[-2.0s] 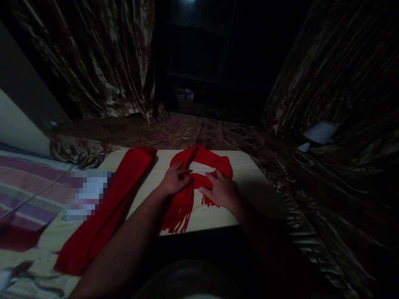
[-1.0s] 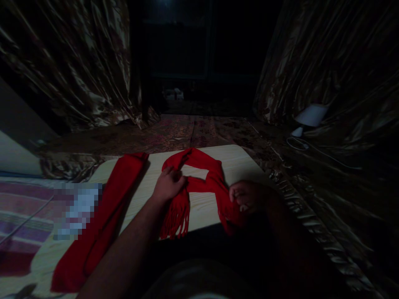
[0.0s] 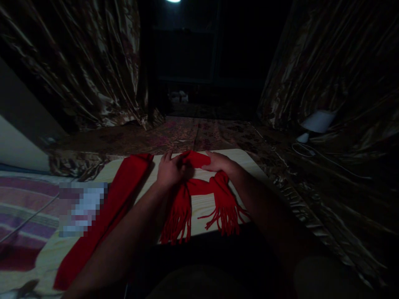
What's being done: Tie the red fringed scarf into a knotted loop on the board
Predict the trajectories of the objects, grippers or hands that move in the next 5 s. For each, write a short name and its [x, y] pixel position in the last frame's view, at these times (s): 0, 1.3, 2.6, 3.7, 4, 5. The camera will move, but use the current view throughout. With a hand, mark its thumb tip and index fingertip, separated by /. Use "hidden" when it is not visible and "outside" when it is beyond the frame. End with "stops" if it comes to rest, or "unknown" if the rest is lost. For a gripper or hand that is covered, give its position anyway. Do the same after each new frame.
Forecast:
left hand: [185, 167]/[184, 157] [186, 166]/[185, 159] [191, 179]/[191, 172] [191, 179]/[191, 172] [191, 179]/[191, 172] [150, 165]/[154, 162]
right hand: [202, 170]/[206, 151] [203, 159]/[204, 150] [222, 174]/[228, 181] [229, 195]/[224, 183] [230, 205]/[232, 212] [239, 154]/[231, 156]

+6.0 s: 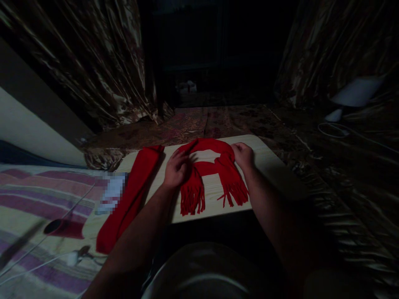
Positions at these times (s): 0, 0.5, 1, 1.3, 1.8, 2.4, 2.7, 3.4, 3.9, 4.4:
red fringed scarf: [206, 168] [204, 170] [207, 171] [209, 171] [210, 174] [210, 178] [209, 177] [210, 177] [209, 176] [207, 167]
left hand: [185, 165]/[189, 158] [195, 170]/[196, 163] [189, 163]/[188, 163] [191, 154]/[184, 145] [193, 155]/[190, 148] [194, 149]/[195, 151] [198, 148]/[198, 139] [204, 152]/[199, 144] [194, 171]/[189, 159] [175, 157]/[173, 153]
right hand: [231, 145]/[229, 146] [201, 174]/[196, 166] [210, 160]/[209, 161] [225, 149]/[223, 143] [216, 154]/[218, 144] [209, 151]/[207, 150] [203, 145]/[202, 140] [204, 151]/[206, 143] [214, 162]/[218, 152] [239, 142]/[237, 142]

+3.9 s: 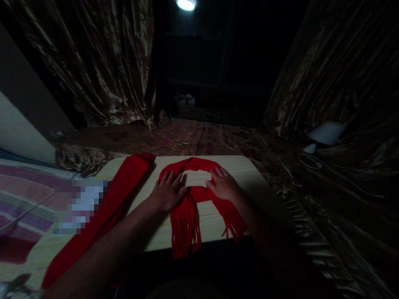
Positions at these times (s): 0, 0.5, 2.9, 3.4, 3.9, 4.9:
red fringed scarf: [199, 194] [199, 183] stops
left hand: [185, 186]/[181, 173] [166, 169]/[165, 164] [164, 175]/[168, 170] [165, 174]/[168, 171] [164, 170]/[162, 165] [173, 187]/[184, 177]
right hand: [207, 180]/[211, 168] [233, 161]/[230, 161] unknown

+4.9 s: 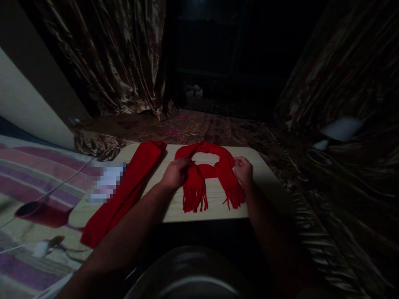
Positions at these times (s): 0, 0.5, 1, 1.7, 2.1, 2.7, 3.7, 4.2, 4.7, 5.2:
left hand: [184, 173]/[195, 164] [191, 179]/[197, 164] [195, 181]/[199, 167] [199, 185]/[202, 174] [199, 186]/[201, 178] [199, 186]/[201, 177] [198, 185]/[203, 178] [198, 184]/[202, 175] [199, 184]/[203, 176] [198, 182]/[200, 175]
right hand: [236, 161]/[233, 160] [232, 174]/[225, 159] [219, 178]/[212, 174] [226, 170]/[222, 165] [219, 168]/[220, 152] [214, 168]/[213, 167] [207, 169]/[199, 163] [240, 153]/[237, 153] [210, 159]/[207, 158] [215, 167]/[211, 163]

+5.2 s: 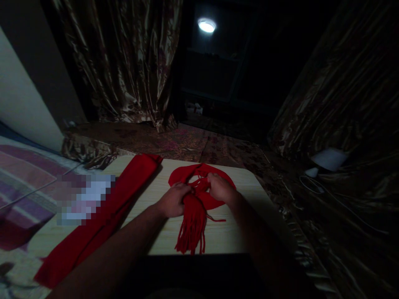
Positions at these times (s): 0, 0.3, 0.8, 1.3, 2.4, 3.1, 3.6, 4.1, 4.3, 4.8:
red fringed scarf: [199, 195] [200, 196] [198, 188] [203, 192] [208, 192] [210, 190] [215, 184] [213, 172] [218, 176] [210, 179]
left hand: [191, 204]/[194, 196] [193, 205]/[197, 194] [193, 203]/[195, 194] [193, 201]/[194, 197] [187, 197]/[185, 193] [185, 207]/[196, 197] [187, 186]/[184, 173] [176, 188]/[174, 171] [174, 186]/[170, 172] [168, 180]/[167, 173]
right hand: [211, 188]/[207, 183] [223, 200]/[213, 196] [219, 178]/[218, 174] [226, 199]/[219, 201] [191, 202]/[189, 189] [206, 188]/[199, 189] [193, 192]/[192, 196] unknown

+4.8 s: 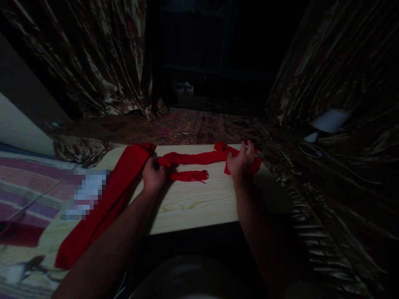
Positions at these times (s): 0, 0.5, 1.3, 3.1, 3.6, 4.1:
red fringed scarf: [206, 159] [201, 160] [201, 155] [195, 166] [193, 168] [184, 162]
left hand: [164, 166]/[161, 160] [162, 161]/[155, 157] [162, 161]/[163, 166] [187, 175]/[180, 156] [177, 165]/[172, 157] [153, 158]/[139, 147]
right hand: [230, 154]/[240, 143] [212, 162]/[211, 154] [224, 155]/[219, 142] [190, 180]/[178, 167] [211, 167]/[211, 154] [223, 156]/[222, 151]

